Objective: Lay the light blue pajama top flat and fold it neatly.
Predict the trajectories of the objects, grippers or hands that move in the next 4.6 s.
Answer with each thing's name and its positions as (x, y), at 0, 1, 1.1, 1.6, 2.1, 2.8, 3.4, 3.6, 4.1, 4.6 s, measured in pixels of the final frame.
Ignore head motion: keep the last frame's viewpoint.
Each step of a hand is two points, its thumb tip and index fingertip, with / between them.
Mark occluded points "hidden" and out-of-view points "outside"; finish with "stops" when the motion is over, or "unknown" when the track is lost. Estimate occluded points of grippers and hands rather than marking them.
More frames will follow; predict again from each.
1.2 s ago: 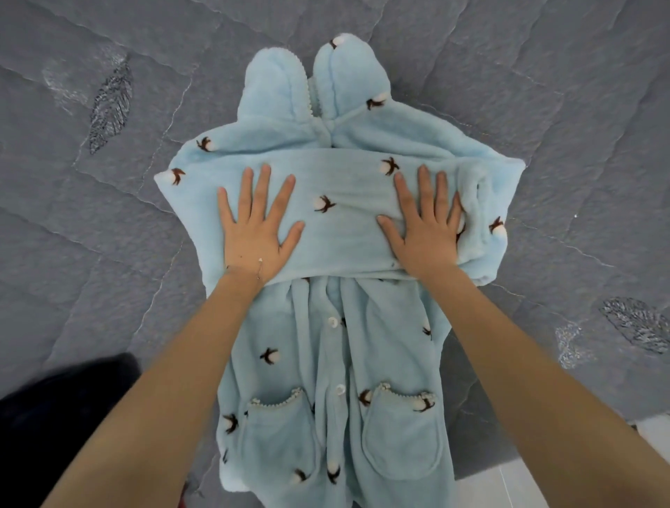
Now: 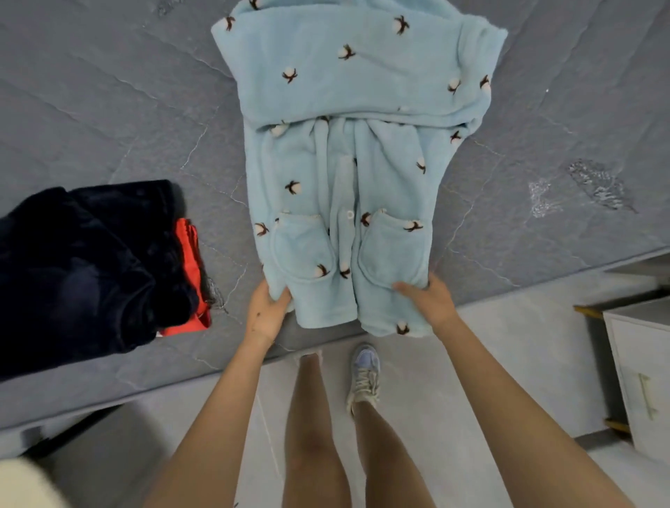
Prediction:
light blue pajama top: (351, 157) (352, 175) (353, 175) (348, 120) (357, 47) (355, 30) (359, 49) (362, 51) (355, 51) outside
left hand: (293, 281)/(290, 269) (275, 319)/(256, 307) (273, 318)/(256, 309) (250, 194)/(257, 193) outside outside (363, 52)/(348, 17) (356, 59)/(341, 28) (454, 117)/(467, 79) (424, 26)/outside
right hand: (392, 283)/(402, 275) (422, 321)/(435, 316) (426, 320)/(436, 318) (436, 189)/(435, 187) outside outside (482, 4)/(477, 27) (492, 5)/(485, 24) (482, 6)/(475, 16) outside

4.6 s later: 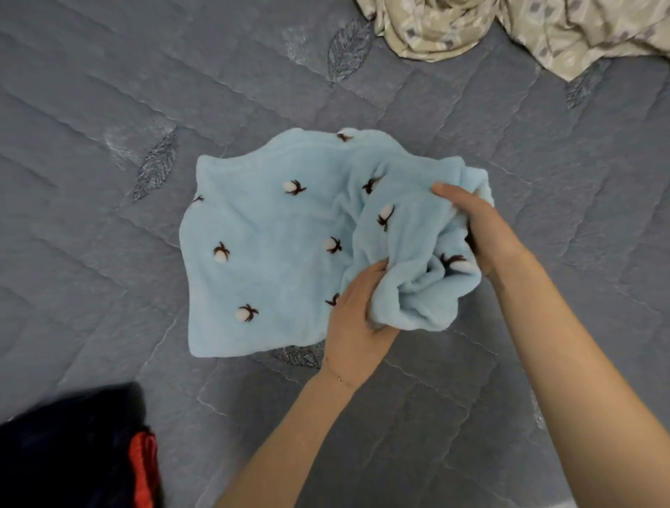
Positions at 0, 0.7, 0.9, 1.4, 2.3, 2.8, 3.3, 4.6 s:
light blue pajama top: (335, 241) (244, 249) (240, 253) (248, 246) (258, 276) (256, 337) (230, 407) outside
left hand: (407, 302)/(396, 262) (203, 301)/(181, 279) (196, 317)/(177, 294) (254, 274)/(230, 242) (215, 341)/(173, 349) (174, 354)/(182, 344) (134, 426)/(141, 394) outside
right hand: (429, 185)/(416, 189) (244, 227)/(244, 189) (234, 246)/(234, 198) (249, 216)/(256, 176) (254, 227)/(282, 186) (285, 312)/(312, 261) (283, 394)/(291, 355) outside

